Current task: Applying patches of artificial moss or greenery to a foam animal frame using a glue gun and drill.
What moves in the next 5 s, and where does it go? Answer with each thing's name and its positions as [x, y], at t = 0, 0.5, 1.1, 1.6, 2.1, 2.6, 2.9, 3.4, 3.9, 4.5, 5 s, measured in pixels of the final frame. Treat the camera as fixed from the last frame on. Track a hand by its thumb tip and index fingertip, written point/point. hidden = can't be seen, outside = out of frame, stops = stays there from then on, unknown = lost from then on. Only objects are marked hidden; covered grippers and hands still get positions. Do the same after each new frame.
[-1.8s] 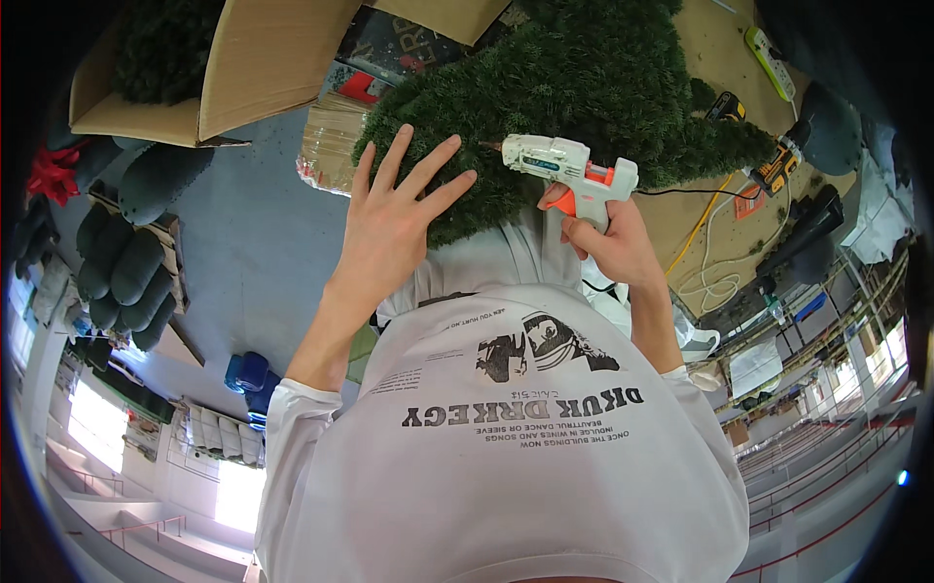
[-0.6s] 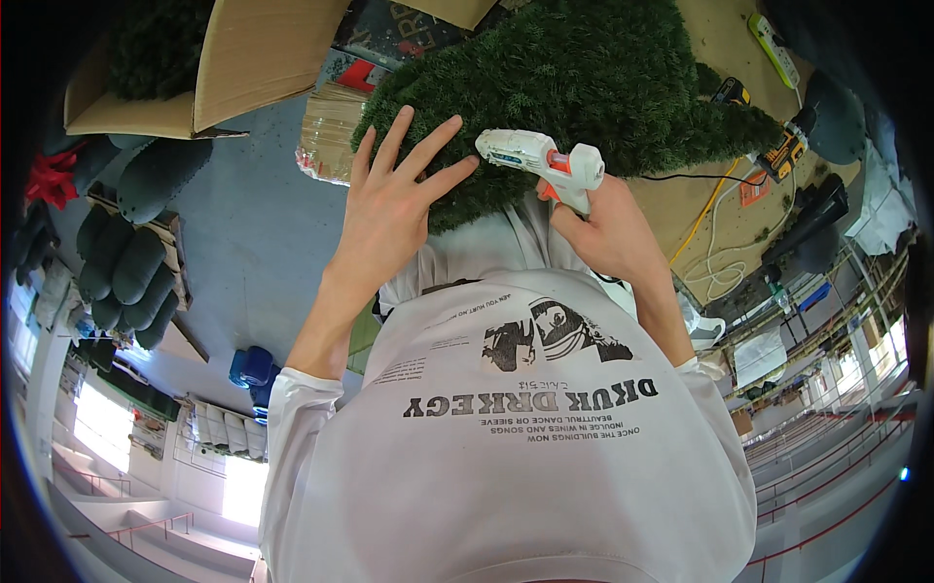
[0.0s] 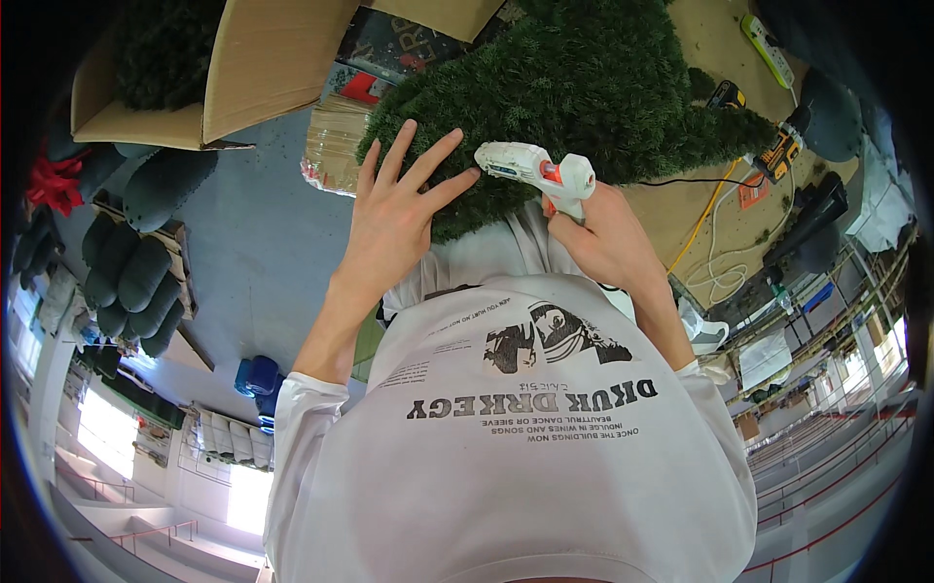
white hot glue gun: [543, 172] [548, 170] [543, 174] [672, 221] [657, 224] [664, 237] stops
small tuft of green moss: hidden hidden hidden hidden hidden [497, 244] [494, 240] [503, 214] [488, 118] [492, 142] [483, 141]
right hand: [556, 216]/[551, 200] [561, 217]/[555, 207] [569, 220]/[554, 183] [660, 230]/[656, 220] [650, 219]/[639, 221] [529, 260]/[528, 227] [515, 251]/[500, 228] [511, 226]/[505, 204] [499, 112]/[488, 102] [500, 142]/[501, 128] [492, 145]/[492, 133]

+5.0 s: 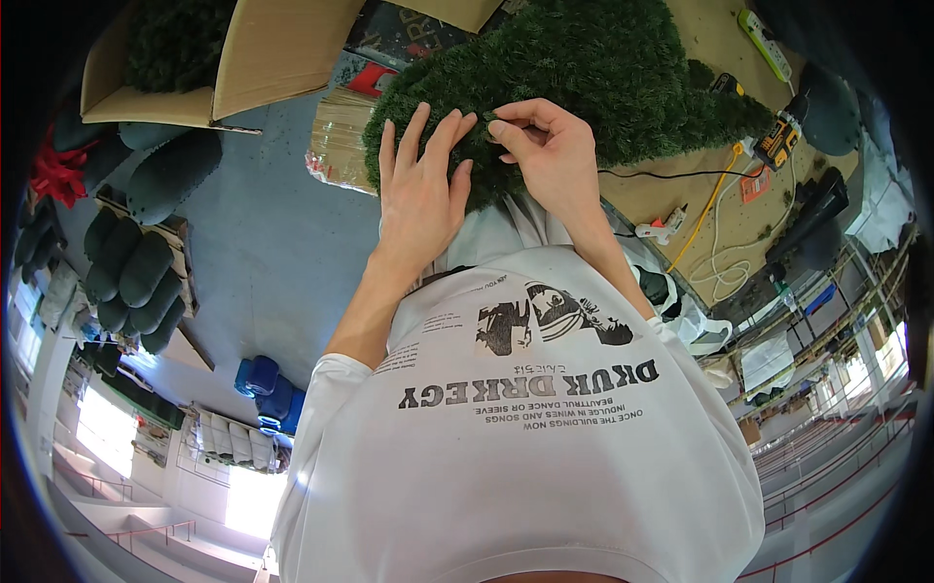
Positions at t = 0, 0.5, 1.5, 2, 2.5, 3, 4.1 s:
left hand: [463, 164]/[458, 114] [465, 161]/[455, 113] [470, 159]/[459, 109] [463, 119]/[446, 74] [467, 122]/[416, 68] [466, 123]/[422, 75] [453, 121]/[412, 74]
right hand: [498, 126]/[497, 115] [497, 124]/[494, 115] [494, 126]/[501, 118] [495, 128]/[506, 128] [496, 130]/[507, 131] [491, 130]/[510, 131] [493, 160]/[480, 127]

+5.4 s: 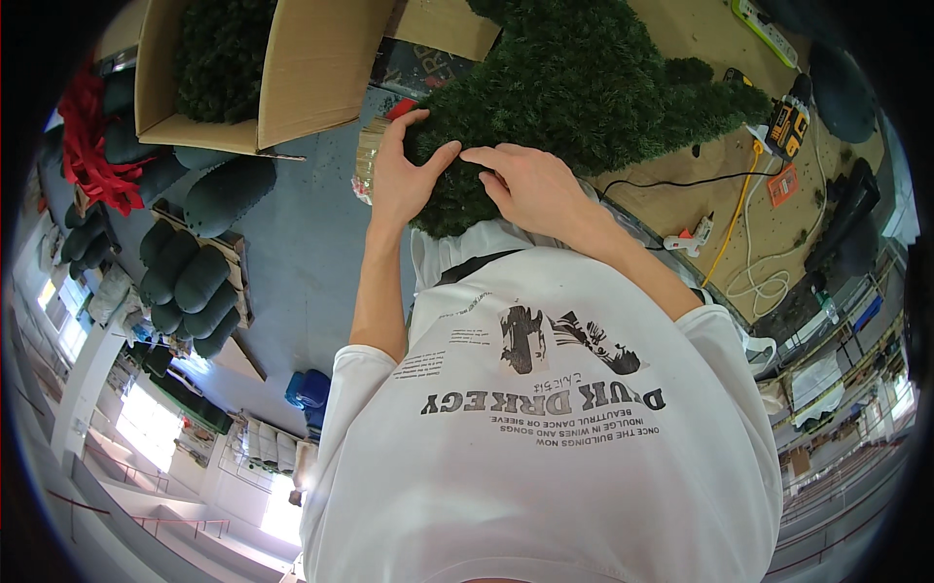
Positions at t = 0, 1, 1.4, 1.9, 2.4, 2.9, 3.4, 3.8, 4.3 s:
left hand: [456, 146]/[425, 115] [384, 172]/[401, 166] [385, 176]/[403, 169] [386, 181]/[403, 175] [360, 189]/[374, 179] [364, 186]/[377, 175] [363, 186]/[376, 178] [356, 184]/[373, 180] [391, 176]/[395, 178]
right hand: [489, 178]/[470, 159] [624, 55]/[619, 57] [475, 214]/[482, 205] [483, 191]/[493, 185] [536, 204]/[544, 198] [498, 186]/[502, 177] [612, 247]/[611, 246] [597, 202]/[591, 200] [601, 204]/[595, 201]

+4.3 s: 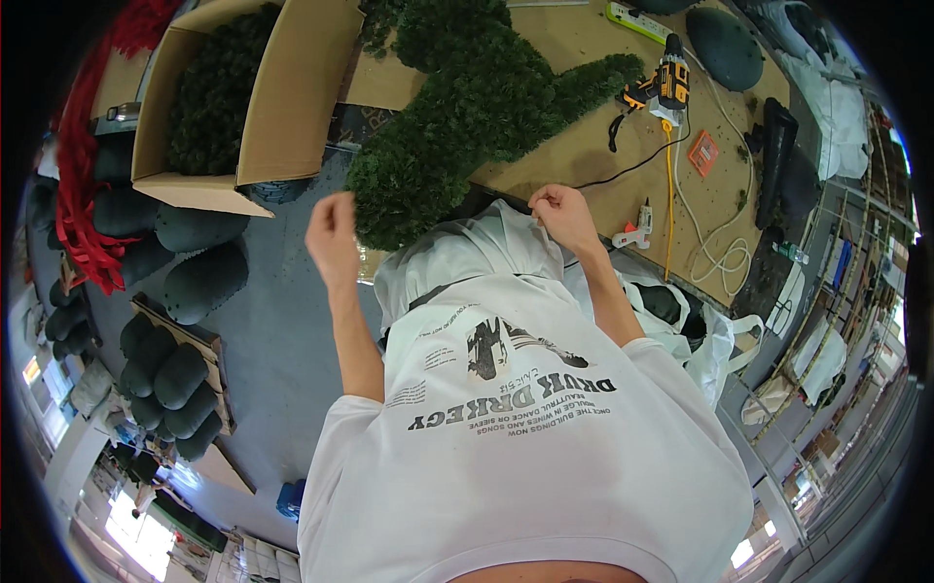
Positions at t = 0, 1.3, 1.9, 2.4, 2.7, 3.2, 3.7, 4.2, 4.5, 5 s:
greenery-covered animal figure: [461, 111] [461, 111] [461, 111] [461, 111] [461, 111] [461, 111] [461, 111] [480, 115] [483, 123] [471, 114]
left hand: [348, 196]/[351, 200] [487, 216]/[485, 214] [481, 212]/[482, 208] [344, 208]/[360, 228] [289, 246]/[310, 256] [308, 235]/[326, 244] [319, 236]/[336, 238] [358, 209]/[390, 209] [367, 215]/[390, 206] [328, 214]/[329, 200]
right hand: [536, 203]/[531, 205] [501, 213]/[499, 211] [501, 213]/[497, 211] [635, 70]/[625, 70] [572, 122]/[565, 130] [595, 140]/[588, 147] [570, 109]/[566, 124] [504, 17]/[520, 23] [531, 18]/[540, 25] [595, 11]/[565, 9]

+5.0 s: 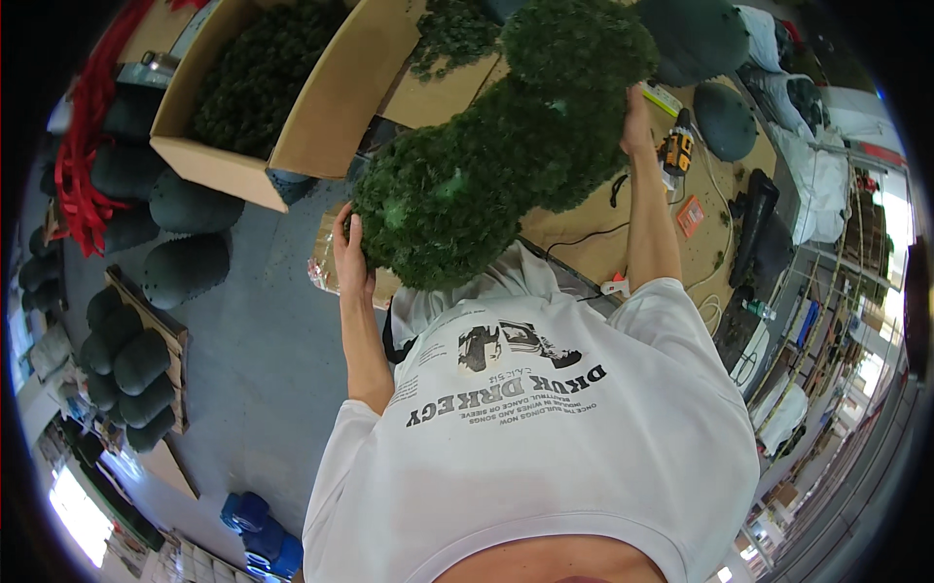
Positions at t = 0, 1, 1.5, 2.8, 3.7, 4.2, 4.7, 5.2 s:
left hand: [352, 216]/[353, 204] [377, 226]/[374, 213] [390, 218]/[383, 206] [527, 98]/[531, 110] [355, 76]/[353, 82] [469, 105]/[469, 113] [485, 123]/[489, 133] [525, 93]/[509, 125]
right hand: [630, 80]/[602, 72] [624, 112]/[602, 97] [587, 119]/[602, 89] [523, 211]/[526, 210] [598, 202]/[594, 200] [533, 140]/[518, 143] [542, 152]/[529, 153] [546, 150]/[539, 149]

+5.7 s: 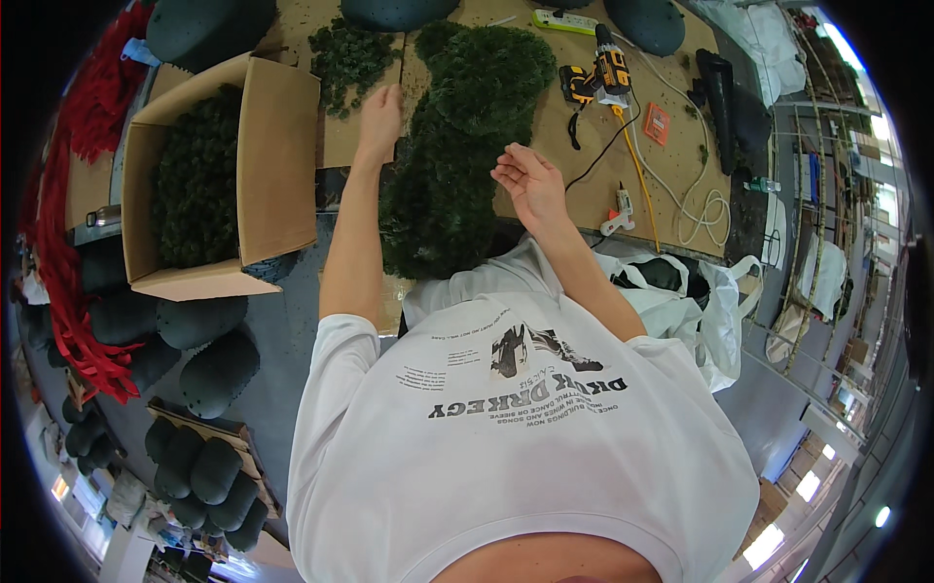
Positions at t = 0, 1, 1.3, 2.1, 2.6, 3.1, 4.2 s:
stool wrapped in taped cardboard: [388, 303] [388, 303] [388, 303] [388, 303] [388, 303] [388, 303] [376, 333]
left hand: [397, 84]/[398, 105] [309, 196]/[317, 192] [299, 260]/[286, 248] [307, 297]/[295, 289] [650, 265]/[643, 241] [664, 294]/[664, 289] [353, 277]/[345, 269]
right hand: [516, 148]/[507, 148] [333, 161]/[330, 164] [289, 235]/[284, 245] [396, 225]/[408, 243] [433, 80]/[416, 103] [562, 123]/[520, 133] [425, 284]/[425, 275]

